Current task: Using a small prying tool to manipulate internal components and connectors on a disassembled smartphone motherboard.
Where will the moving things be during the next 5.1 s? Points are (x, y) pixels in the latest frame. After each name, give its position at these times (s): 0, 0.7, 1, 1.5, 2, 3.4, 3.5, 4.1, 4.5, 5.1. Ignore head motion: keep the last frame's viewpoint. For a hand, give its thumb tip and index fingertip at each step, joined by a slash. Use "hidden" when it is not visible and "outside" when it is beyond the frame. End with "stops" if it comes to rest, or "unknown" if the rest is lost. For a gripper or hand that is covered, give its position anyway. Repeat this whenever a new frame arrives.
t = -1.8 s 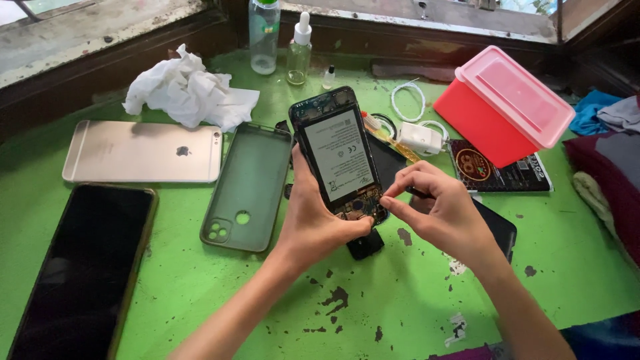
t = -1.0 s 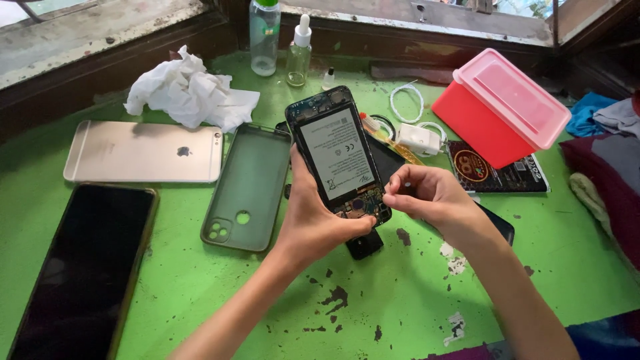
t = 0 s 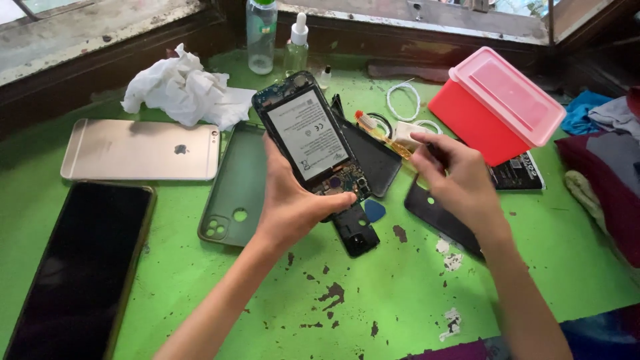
opened smartphone with exposed battery and motherboard: (311, 139) (318, 147) (324, 148) (323, 149) (323, 149) (329, 151) (328, 151) (331, 153) (333, 156) (329, 148)
small black screwdriver-like prying tool: (436, 155) hidden hidden hidden hidden (414, 181) (413, 184) hidden hidden (402, 200)
left hand: (352, 193)/(293, 113) (362, 200)/(286, 120) (366, 202)/(295, 120) (364, 203)/(301, 122) (361, 205)/(304, 122) (368, 201)/(312, 126) (366, 207)/(314, 124) (370, 209)/(318, 129) (369, 205)/(306, 126) (366, 204)/(302, 119)
right hand: (413, 165)/(412, 145) (379, 168)/(381, 160) (376, 165)/(379, 162) (386, 163)/(387, 158) (382, 165)/(380, 158) (389, 196)/(387, 196) (387, 199)/(385, 198) (381, 195)/(377, 195) (375, 193)/(375, 195) (374, 207)/(371, 205)

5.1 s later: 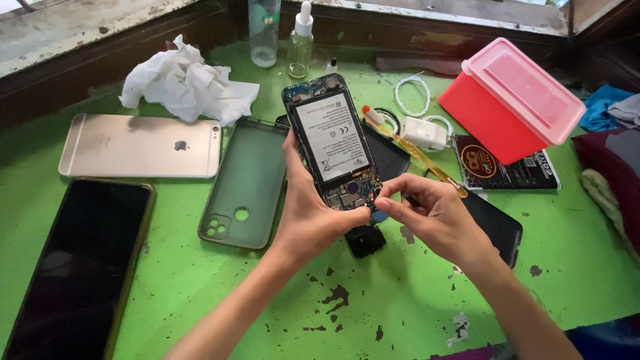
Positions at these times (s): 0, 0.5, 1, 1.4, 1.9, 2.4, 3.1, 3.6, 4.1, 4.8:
small black screwdriver-like prying tool: (411, 201) (414, 196) (416, 195) (417, 198) hidden hidden (416, 187) stops
right hand: (381, 208)/(378, 206) (382, 202)/(380, 200) (382, 205)/(383, 201) (382, 207)/(381, 202) (381, 203)/(382, 197) (379, 207)/(379, 201) (381, 204)/(398, 190) (382, 200)/(388, 185) (378, 201)/(385, 187) (390, 196)/(383, 183)

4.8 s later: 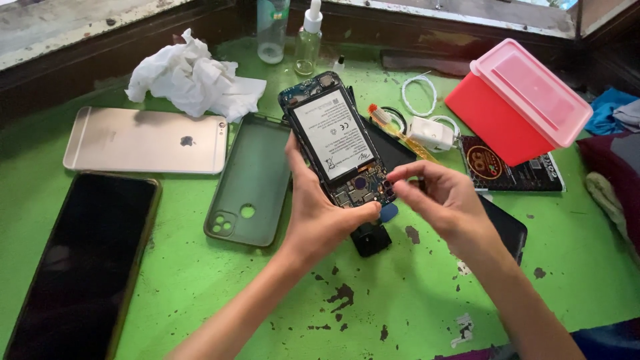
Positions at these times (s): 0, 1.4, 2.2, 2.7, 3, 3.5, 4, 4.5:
small black screwdriver-like prying tool: (422, 184) (427, 193) (425, 195) (424, 196) (426, 195) (424, 197) stops
left hand: (378, 202)/(314, 121) (380, 203)/(306, 123) (379, 202)/(305, 123) (381, 203)/(301, 125) (379, 200)/(305, 121) (379, 201)/(304, 121) (380, 200)/(306, 122) (378, 201)/(311, 120)
right hand: (395, 195)/(388, 182) (421, 204)/(436, 190) (420, 205)/(434, 192) (416, 204)/(430, 192) (421, 201)/(434, 191) (417, 208)/(433, 194) (413, 209)/(429, 197) (416, 208)/(426, 195)

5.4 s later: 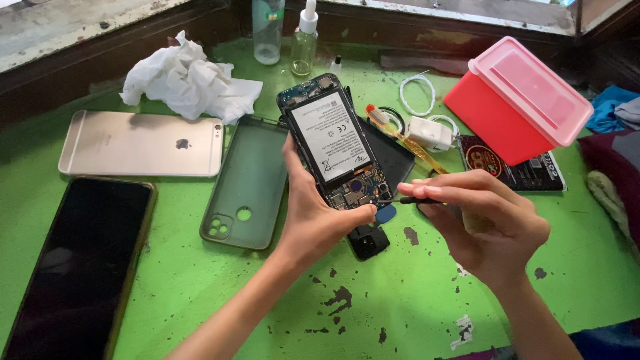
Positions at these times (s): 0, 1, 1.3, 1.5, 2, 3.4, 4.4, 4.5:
small black screwdriver-like prying tool: (421, 200) (419, 201) (418, 202) (417, 202) (414, 204) (419, 212) stops
right hand: (422, 204)/(427, 193) (419, 205)/(425, 194) (418, 207)/(423, 197) (416, 206)/(423, 196) (411, 209)/(419, 199) (402, 223)/(428, 210) (407, 223)/(419, 214) (403, 226)/(418, 217)

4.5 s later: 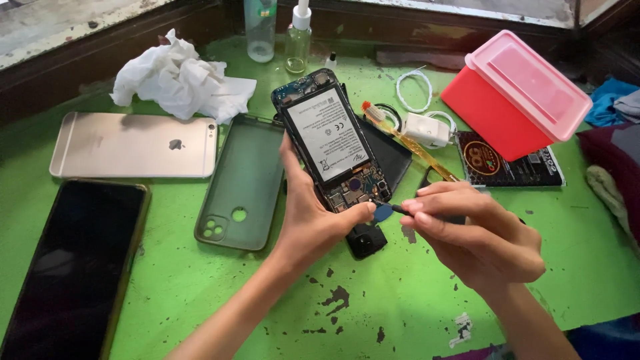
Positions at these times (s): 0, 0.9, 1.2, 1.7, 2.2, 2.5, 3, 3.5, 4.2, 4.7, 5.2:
opened smartphone with exposed battery and motherboard: (331, 142) (334, 146) (335, 146) (336, 148) (336, 149) stops
small black screwdriver-like prying tool: (410, 211) (414, 215) (421, 214) (419, 200) (415, 214) (416, 210) (413, 217) (413, 216) (416, 218) (416, 209) (418, 216)
left hand: (377, 204)/(298, 123) (372, 206)/(308, 123) (374, 206)/(300, 125) (375, 208)/(302, 124) (374, 208)/(309, 127) (376, 209)/(301, 130) (376, 208)/(312, 128) stops
right hand: (399, 226)/(414, 216) (402, 227)/(417, 220) (402, 222)/(437, 223) (422, 209)/(427, 196) (406, 222)/(421, 216) (408, 224)/(422, 212) (400, 226)/(423, 218) (411, 221)/(418, 222) (402, 224)/(420, 221) (407, 216)/(419, 198) (398, 222)/(419, 208)

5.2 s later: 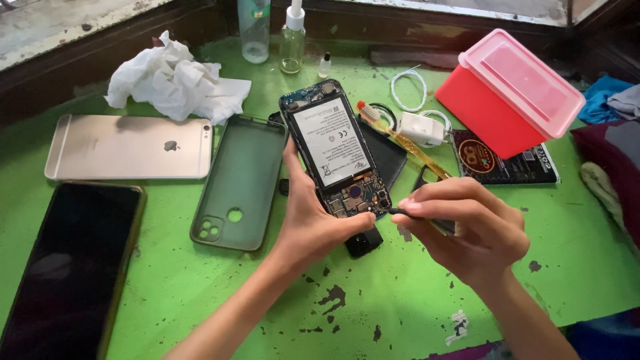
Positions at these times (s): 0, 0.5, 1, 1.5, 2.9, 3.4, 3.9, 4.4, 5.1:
left hand: (374, 211)/(310, 129) (372, 208)/(309, 126) (370, 206)/(307, 126) (371, 208)/(308, 125) (371, 208)/(308, 126) (359, 191)/(302, 126) (341, 187)/(304, 125) (340, 187)/(301, 126) (369, 210)/(305, 125)
right hand: (392, 220)/(412, 206) (414, 207)/(403, 204) (400, 211)/(407, 200) (400, 214)/(421, 194) (395, 212)/(416, 206) (401, 226)/(413, 199) (407, 203)/(414, 198) (397, 213)/(419, 205) (408, 214)/(413, 199)

